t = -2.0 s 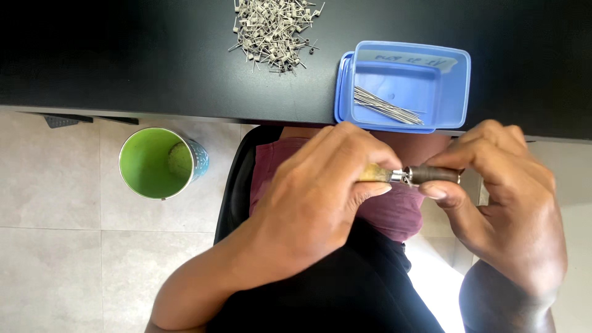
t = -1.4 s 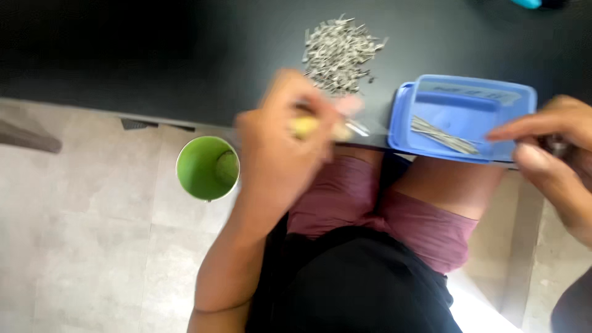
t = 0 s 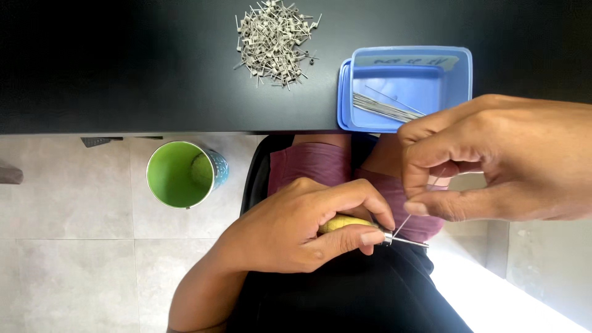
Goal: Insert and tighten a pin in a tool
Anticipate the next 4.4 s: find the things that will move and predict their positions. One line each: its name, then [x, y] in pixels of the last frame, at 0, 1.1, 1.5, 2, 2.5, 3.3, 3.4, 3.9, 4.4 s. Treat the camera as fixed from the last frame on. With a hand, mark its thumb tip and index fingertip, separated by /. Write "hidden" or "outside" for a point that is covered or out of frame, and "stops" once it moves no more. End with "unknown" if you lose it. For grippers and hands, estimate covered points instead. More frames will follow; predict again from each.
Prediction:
yellow-handled mandrel tool: [356, 228] [354, 229] [341, 194] [354, 200] [374, 189] [373, 178] [377, 178] stops
dark cylindrical winding sleeve: [467, 166] [445, 132] [451, 187] [432, 193] [441, 182] [442, 173] stops
thin metal wire pin: [413, 209] [393, 184] [368, 147] [378, 162] [394, 177] [415, 196] [415, 190] [416, 161] [412, 188]
left hand: [377, 235]/[384, 226] [374, 240]/[396, 233] [360, 205]/[374, 189] [375, 215]/[391, 182] [373, 185]/[396, 180] [377, 176]/[411, 160] [386, 177]/[409, 160] [385, 178]/[393, 168] [391, 176]/[409, 167]
right hand: [410, 209]/[434, 218] [418, 200]/[399, 114] [446, 214]/[467, 170] [445, 205]/[459, 191] [442, 192]/[473, 176] [425, 203]/[446, 138] [438, 182]/[469, 163] [438, 192]/[459, 158] [425, 187]/[448, 158]

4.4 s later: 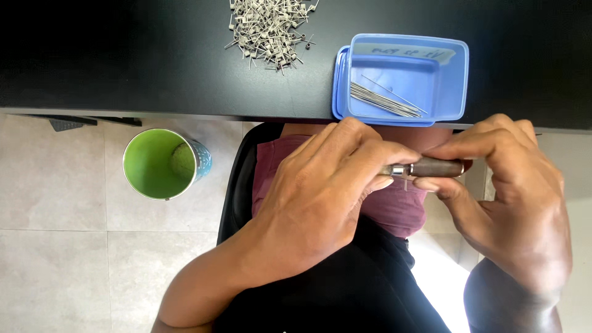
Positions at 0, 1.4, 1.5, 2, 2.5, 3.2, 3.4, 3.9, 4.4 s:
yellow-handled mandrel tool: [377, 169] [315, 192] [331, 202] [347, 224] [352, 230] [338, 184] [343, 185] [362, 186] [379, 174]
dark cylindrical winding sleeve: [437, 167] hidden hidden hidden hidden [449, 189] [446, 181] [431, 185] [439, 174]
thin metal wire pin: [394, 94] hidden hidden [416, 215] [411, 210] [364, 134] [370, 138] hidden hidden
left hand: [387, 168]/[407, 159] [333, 185]/[323, 180] [347, 197]/[353, 198] [371, 230]/[383, 225] [375, 252]/[382, 236] [360, 196]/[373, 177] [366, 198]/[379, 176] [387, 203]/[396, 171] [387, 177]/[395, 167]
right hand: [418, 182]/[442, 153] [408, 103]/[421, 101] [414, 108]/[427, 107] [417, 212]/[427, 214] [401, 219]/[418, 228] [442, 216]/[449, 165] [439, 202]/[478, 166] [436, 203]/[469, 175] [439, 188]/[466, 161]

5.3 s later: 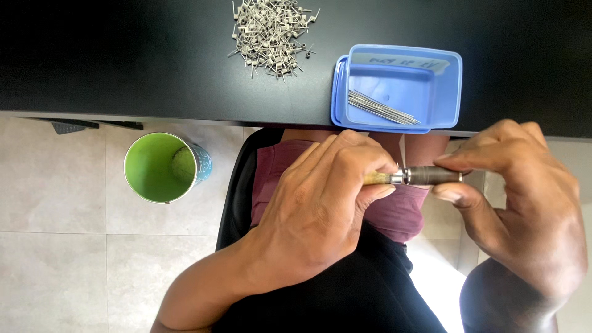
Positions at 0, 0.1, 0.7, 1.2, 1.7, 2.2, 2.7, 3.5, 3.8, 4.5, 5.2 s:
yellow-handled mandrel tool: [376, 178] [371, 179] [367, 176] [366, 165] [210, 92] [306, 179] [343, 210] [360, 240] [347, 191] [345, 184] [371, 179]
dark cylindrical winding sleeve: [435, 176] [436, 180] [436, 179] [435, 176] hidden hidden hidden hidden [475, 109] [412, 183] [428, 177]
thin metal wire pin: [403, 155] [404, 160] [406, 189] [411, 174] hidden hidden hidden hidden hidden hidden hidden
thin metal wire pin: hidden hidden hidden hidden hidden hidden [412, 206] [411, 209] [377, 143] [371, 146] [399, 147]
left hand: [383, 176]/[384, 169] [370, 170]/[415, 164] [365, 169]/[409, 165] [396, 187]/[368, 145] [226, 53]/[191, 77] [327, 173]/[315, 165] [367, 216]/[377, 210] [380, 251]/[402, 245] [363, 199]/[381, 186] [364, 196]/[378, 167] [378, 180]/[385, 165]
right hand: [442, 196]/[449, 162] [460, 184]/[446, 185] [445, 223]/[435, 140] [437, 187]/[423, 190] [413, 96]/[415, 95] [408, 108]/[414, 103] [419, 199]/[427, 203] [398, 222]/[416, 234] [437, 131]/[440, 115] [420, 199]/[444, 180] [423, 191]/[443, 158]

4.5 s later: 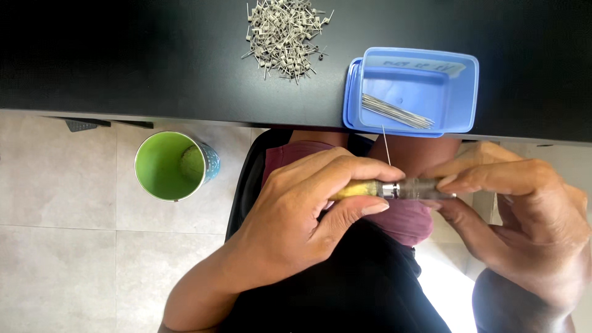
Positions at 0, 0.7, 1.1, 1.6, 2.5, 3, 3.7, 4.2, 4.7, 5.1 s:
yellow-handled mandrel tool: [361, 190] [387, 185] [393, 183] [389, 180] [390, 179] [331, 152] [314, 178] [359, 222] [365, 237] [378, 254]
dark cylindrical winding sleeve: [427, 189] [444, 183] [448, 182] [445, 180] [446, 178] [459, 158] hidden hidden hidden hidden
thin metal wire pin: [387, 151] [414, 151] [428, 165] [417, 179] [418, 180] [380, 157] [280, 81] stops
left hand: [381, 202]/[395, 173] [394, 186]/[402, 171] [390, 181]/[414, 170] [393, 181]/[406, 166] [399, 179]/[405, 171] [355, 133]/[324, 142] [336, 167]/[321, 163] [383, 235]/[399, 225] [391, 253]/[400, 239] [404, 268]/[427, 264]
right hand: [435, 205]/[461, 187] [438, 197]/[460, 164] [441, 194]/[471, 168] [453, 200]/[450, 173] [433, 200]/[442, 171] [462, 184]/[478, 159] [415, 117]/[427, 113] [444, 214]/[450, 214] [420, 224]/[424, 242] [429, 237]/[424, 241]

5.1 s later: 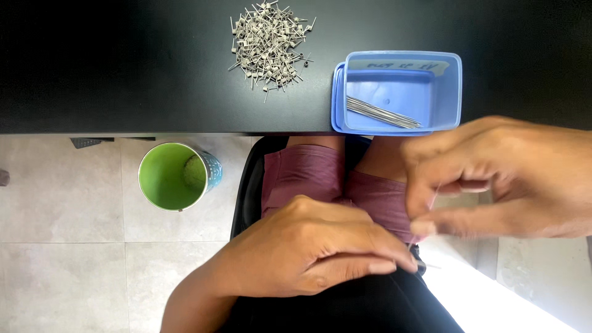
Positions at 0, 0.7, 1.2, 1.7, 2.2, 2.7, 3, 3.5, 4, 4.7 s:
yellow-handled mandrel tool: [365, 256] [346, 203] [362, 197] [362, 186] [363, 180] [366, 178] [365, 179] [367, 176] [207, 108] [326, 186]
dark cylindrical winding sleeve: hidden [440, 195] [433, 189] [435, 188] [435, 180] [439, 177] [439, 179] [442, 182] hidden hidden
thin metal wire pin: [425, 215] [372, 154] [404, 211] [402, 223] [408, 205] [410, 197] [406, 189] [414, 181] hidden hidden
left hand: [390, 269]/[413, 264] [369, 215]/[386, 190] [380, 203]/[388, 183] [350, 186]/[403, 178] [370, 179]/[403, 165] [377, 178]/[404, 164] [368, 176]/[409, 167] [395, 193]/[375, 164] [236, 74]/[200, 91] [345, 177]/[331, 176]
right hand: [418, 236]/[414, 240] [430, 228]/[465, 188] [448, 201]/[445, 188] [448, 203]/[450, 197] [420, 203]/[437, 149] [440, 183]/[469, 173] [463, 193]/[445, 182] [444, 193]/[446, 193] [428, 100]/[411, 100] [391, 115]/[420, 109]

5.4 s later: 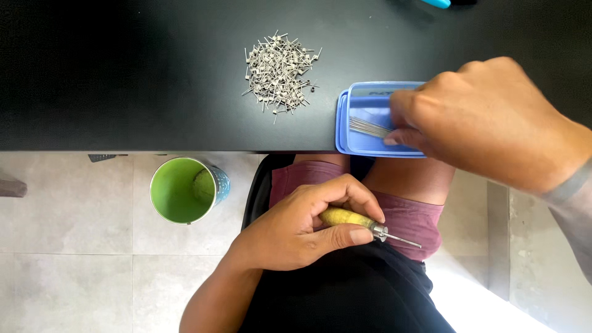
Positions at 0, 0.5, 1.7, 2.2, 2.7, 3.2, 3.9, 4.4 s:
yellow-handled mandrel tool: [353, 222] [355, 228] [359, 264] [350, 250] [343, 216] [351, 217] [360, 203] [362, 202]
dark cylindrical winding sleeve: hidden [484, 112] [439, 191] [447, 157] [445, 208] [422, 214] [425, 202] [426, 203]
thin metal wire pin: hidden hidden [409, 260] [400, 213] [364, 171] [375, 196] [394, 231] [402, 229]
left hand: [370, 236]/[377, 218] [368, 244]/[381, 225] [381, 288]/[394, 270] [375, 262]/[397, 257] [363, 228]/[376, 208] [368, 229]/[377, 202] [358, 194]/[397, 193] [363, 195]/[402, 194]
right hand: [398, 130]/[433, 126] [433, 151]/[437, 155] [423, 251]/[407, 247] [437, 227]/[420, 144] [441, 229]/[474, 199] [435, 226]/[459, 203] [444, 206]/[443, 207] [450, 209]/[448, 219]

